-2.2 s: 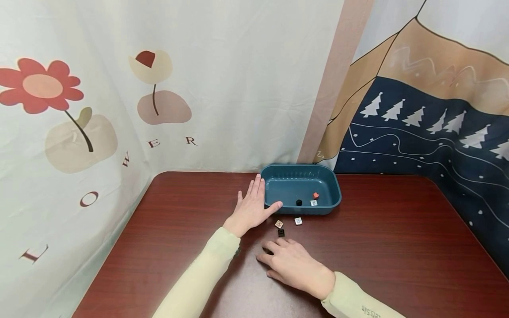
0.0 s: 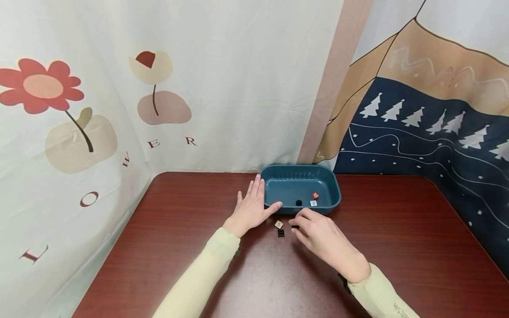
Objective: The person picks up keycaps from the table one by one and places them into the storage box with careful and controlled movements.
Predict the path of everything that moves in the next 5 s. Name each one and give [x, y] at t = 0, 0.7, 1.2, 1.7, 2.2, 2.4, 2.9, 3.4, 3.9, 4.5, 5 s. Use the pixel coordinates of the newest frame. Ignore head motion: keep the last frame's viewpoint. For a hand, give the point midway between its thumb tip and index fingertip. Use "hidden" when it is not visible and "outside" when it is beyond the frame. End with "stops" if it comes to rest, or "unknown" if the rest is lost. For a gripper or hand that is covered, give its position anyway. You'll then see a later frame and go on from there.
black keycap: [295, 227] [302, 200] [303, 189] [305, 188] [305, 202] stops
right hand: [285, 229] [290, 202] [292, 189] [293, 187] [295, 185] [301, 185] [325, 190] [322, 194] unknown

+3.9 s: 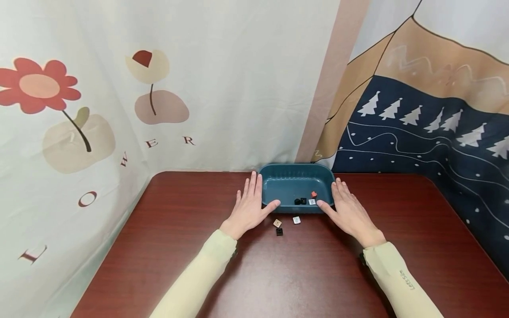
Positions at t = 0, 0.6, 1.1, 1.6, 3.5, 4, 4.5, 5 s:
gray keycap: hidden [248, 222] [248, 222] [248, 220] [266, 198] [274, 193] stops
left hand: [262, 188] [250, 187] [244, 209] [246, 223] [264, 200] [273, 192] stops

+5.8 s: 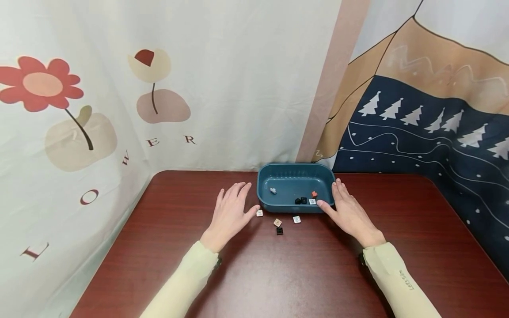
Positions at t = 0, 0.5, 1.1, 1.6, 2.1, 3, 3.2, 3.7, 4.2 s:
left hand: [248, 196] [252, 210] [258, 219] [256, 225] [251, 230] [262, 218] [265, 213] [272, 202] [274, 193]

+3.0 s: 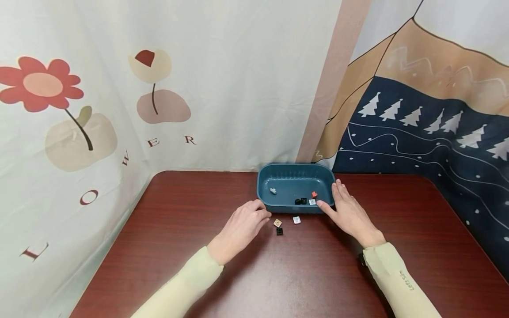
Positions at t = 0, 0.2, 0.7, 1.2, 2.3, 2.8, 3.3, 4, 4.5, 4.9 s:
left hand: [262, 219] [265, 214] [272, 202] [274, 193] [276, 199] [282, 220] [282, 237] [279, 242] [275, 242] [273, 243]

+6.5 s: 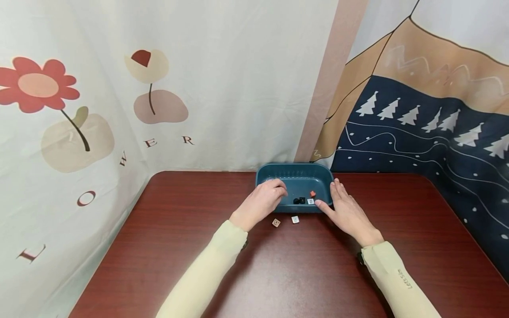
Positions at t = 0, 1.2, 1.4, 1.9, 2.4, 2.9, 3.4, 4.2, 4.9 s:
left hand: [279, 197] [278, 197] [279, 201] [286, 215] [286, 226] [281, 238] [273, 231] [267, 235] [263, 237]

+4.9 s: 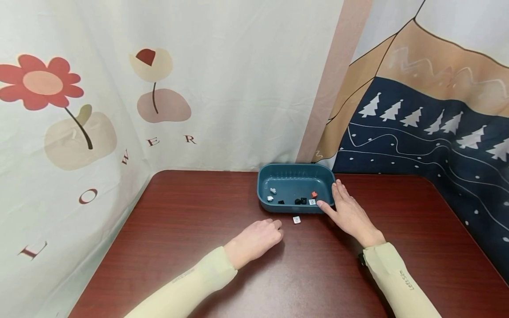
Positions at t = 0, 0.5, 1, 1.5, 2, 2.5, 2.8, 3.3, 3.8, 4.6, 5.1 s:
left hand: [265, 237] [271, 226] [282, 213] [279, 201] [277, 194] [275, 193] [275, 192] [281, 193] [293, 207] [302, 225] [300, 229]

